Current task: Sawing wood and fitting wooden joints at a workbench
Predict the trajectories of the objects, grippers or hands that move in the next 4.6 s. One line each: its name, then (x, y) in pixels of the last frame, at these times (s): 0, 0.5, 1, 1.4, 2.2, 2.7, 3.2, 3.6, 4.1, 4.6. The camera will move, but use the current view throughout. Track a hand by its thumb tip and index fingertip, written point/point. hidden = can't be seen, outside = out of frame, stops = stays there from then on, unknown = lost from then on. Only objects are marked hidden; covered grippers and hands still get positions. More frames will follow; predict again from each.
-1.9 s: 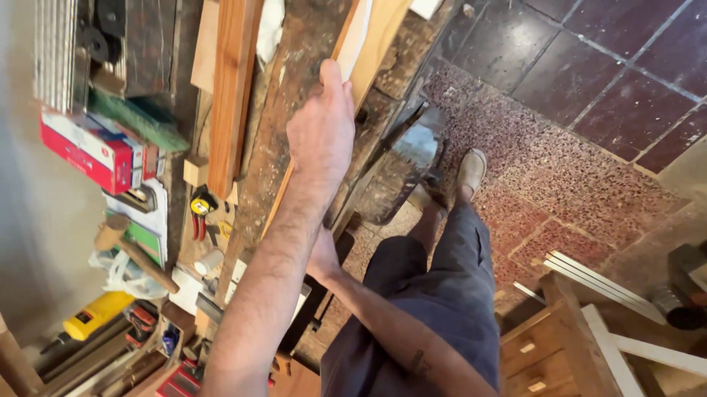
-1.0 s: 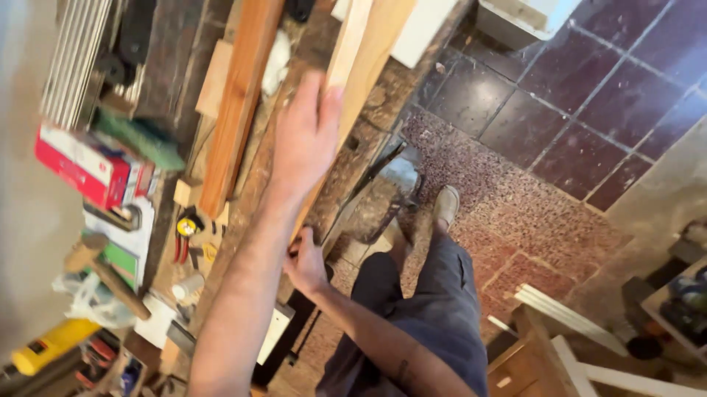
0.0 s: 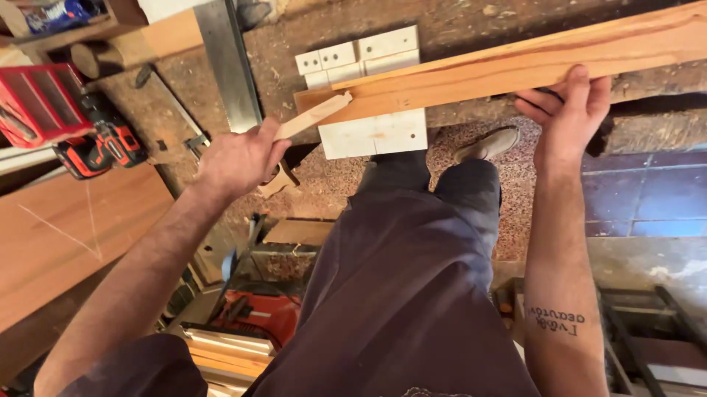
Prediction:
short pale wooden stick: (305, 120) (325, 109) (412, 95) (544, 69) outside outside outside outside outside outside
long light pine rebated board: (541, 64) (529, 67) (582, 63) (678, 59) outside outside outside outside stops
left hand: (289, 143)/(271, 134) (307, 140)/(289, 123) (390, 122)/(368, 110) (511, 97)/(499, 85) outside outside outside outside outside outside
right hand: (581, 69)/(576, 76) (583, 69)/(578, 79) (582, 71)/(581, 70) (582, 77)/(580, 76) (584, 91)/(603, 68) (584, 89)/(573, 85) (588, 92)/(570, 85) (640, 154)/(611, 125) outside/(696, 264) outside

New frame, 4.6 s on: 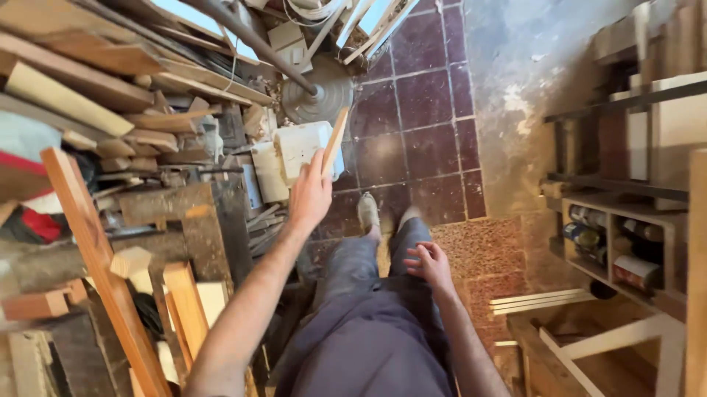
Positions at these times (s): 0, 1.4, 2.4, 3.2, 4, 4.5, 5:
short pale wooden stick: (333, 146) (346, 38) (353, 27) (383, 51) outside outside outside
long light pine rebated board: (190, 325) (190, 325) (190, 325) (190, 325) (190, 325) (190, 325) (271, 385)
left hand: (327, 176)/(323, 149) (338, 52)/(342, 42) (338, 43)/(347, 28) (381, 60)/(381, 54) outside outside outside
right hand: (419, 247)/(417, 245) (424, 165)/(422, 168) (425, 162)/(422, 166) (443, 164)/(443, 170) (362, 293)/(366, 291) outside outside

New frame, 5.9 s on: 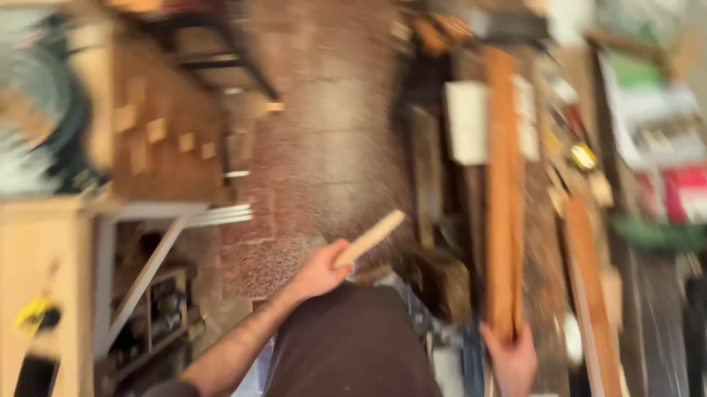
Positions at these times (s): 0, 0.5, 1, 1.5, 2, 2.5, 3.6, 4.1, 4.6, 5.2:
short pale wooden stick: (366, 241) (250, 205) (164, 200) (145, 150) (134, 129) (102, 93) (395, 171) (413, 180) (521, 149) (550, 98)
long light pine rebated board: (505, 198) (488, 63) outside outside outside outside hidden hidden hidden hidden
long reddish pine rebated board: (594, 320) (594, 320) (594, 320) (594, 320) (594, 320) (594, 320) (594, 320) (583, 358) (649, 337) (532, 259)
left hand: (349, 267)/(350, 258) (244, 235)/(243, 229) (180, 222)/(176, 223) (164, 161)/(156, 166) (152, 143)/(143, 145) (107, 110)/(103, 109) (372, 181)/(376, 171) (393, 189)/(396, 176) (496, 154)/(512, 141) (520, 99)/(535, 90)
right hand: (483, 329)/(508, 325) (439, 142)/(449, 136) outside outside outside outside (565, 351)/(592, 358) (583, 375)/(593, 376) (629, 387)/outside (528, 276)/(560, 271)

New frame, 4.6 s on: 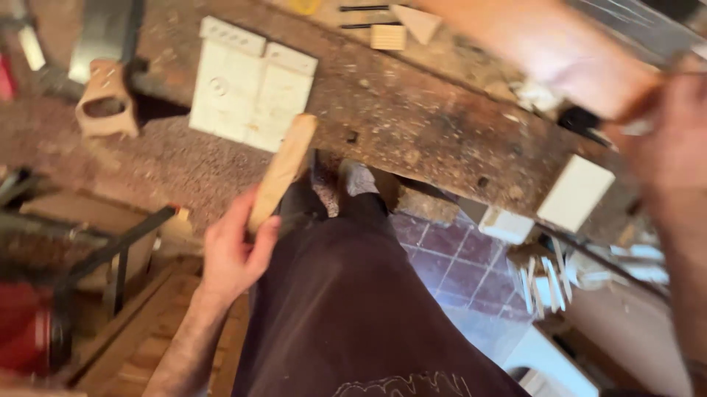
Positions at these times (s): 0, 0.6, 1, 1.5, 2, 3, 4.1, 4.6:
short pale wooden stick: (281, 174) (218, 119) (183, 113) (185, 94) (198, 90) (269, 89) (442, 177) (504, 208)
long reddish pine rebated board: (585, 64) (428, 140) (424, 139) (424, 157) (408, 150) (403, 153) (445, 176) (457, 184)
left hand: (275, 220)/(265, 187) (206, 176)/(198, 142) (171, 166)/(160, 130) (159, 139)/(158, 107) (158, 101)/(158, 90) (230, 99)/(230, 79) (419, 183)/(416, 170) (482, 216)/(479, 204)
right hand: (612, 124)/(656, 99) (444, 150)/(455, 129) (442, 141)/(446, 142) (418, 174)/(442, 147) (434, 188)/(449, 198) (430, 166)/(429, 174) (430, 182)/(434, 184) (423, 184)/(430, 183)

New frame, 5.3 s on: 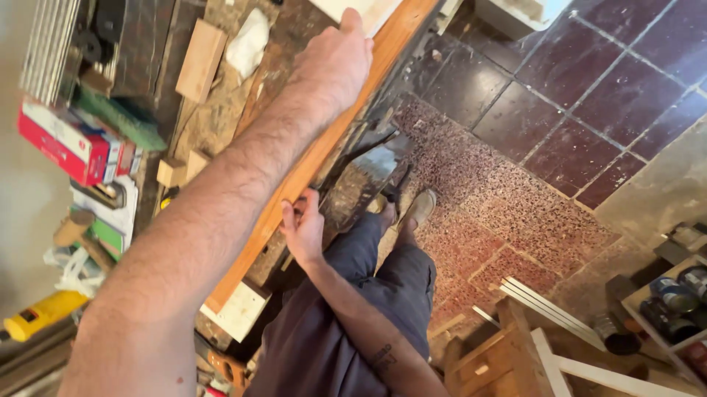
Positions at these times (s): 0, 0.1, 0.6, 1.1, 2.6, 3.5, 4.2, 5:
short pale wooden stick: (376, 15) (384, 3) outside outside outside hidden (275, 370) (174, 380)
long reddish pine rebated board: (323, 149) (316, 145) (328, 127) (327, 112) (327, 112) (327, 112) (327, 112) (330, 152)
left hand: (373, 44)/(358, 35) (381, 29)/(362, 16) outside outside outside outside outside outside
right hand: (285, 204)/(295, 197) (285, 203)/(295, 197) (285, 201)/(297, 195) (328, 191)/(327, 200) outside outside (358, 272)/(358, 267) (291, 191)/(306, 194)

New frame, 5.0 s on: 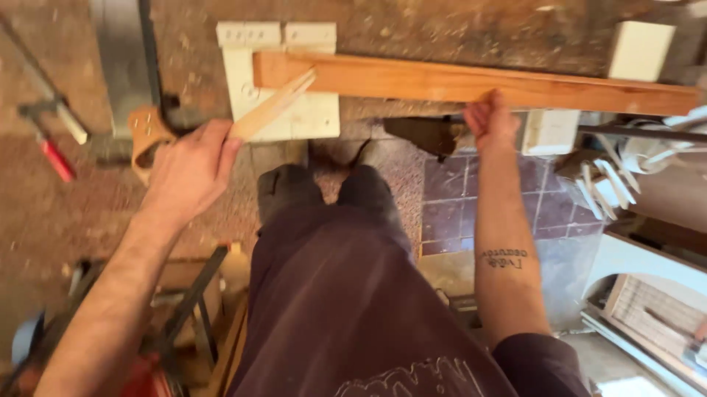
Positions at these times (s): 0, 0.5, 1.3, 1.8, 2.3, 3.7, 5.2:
short pale wooden stick: (268, 108) (281, 70) (276, 36) (375, 35) (465, 34) (599, 38) outside
long reddish pine rebated board: (475, 86) (489, 97) (464, 107) (489, 110) (514, 91) (539, 95) (514, 110)
left hand: (235, 138)/(227, 139) (250, 86)/(235, 88) (249, 43)/(233, 43) (351, 40)/(343, 30) (442, 32)/(435, 24) (580, 32)/(579, 28) (692, 50)/(694, 40)
right hand: (495, 89)/(490, 100) (502, 80)/(491, 96) (516, 63)/(512, 79) (521, 77)/(509, 94) (531, 53)/(502, 75) (600, 60)/(564, 79) (560, 83)/(545, 88)

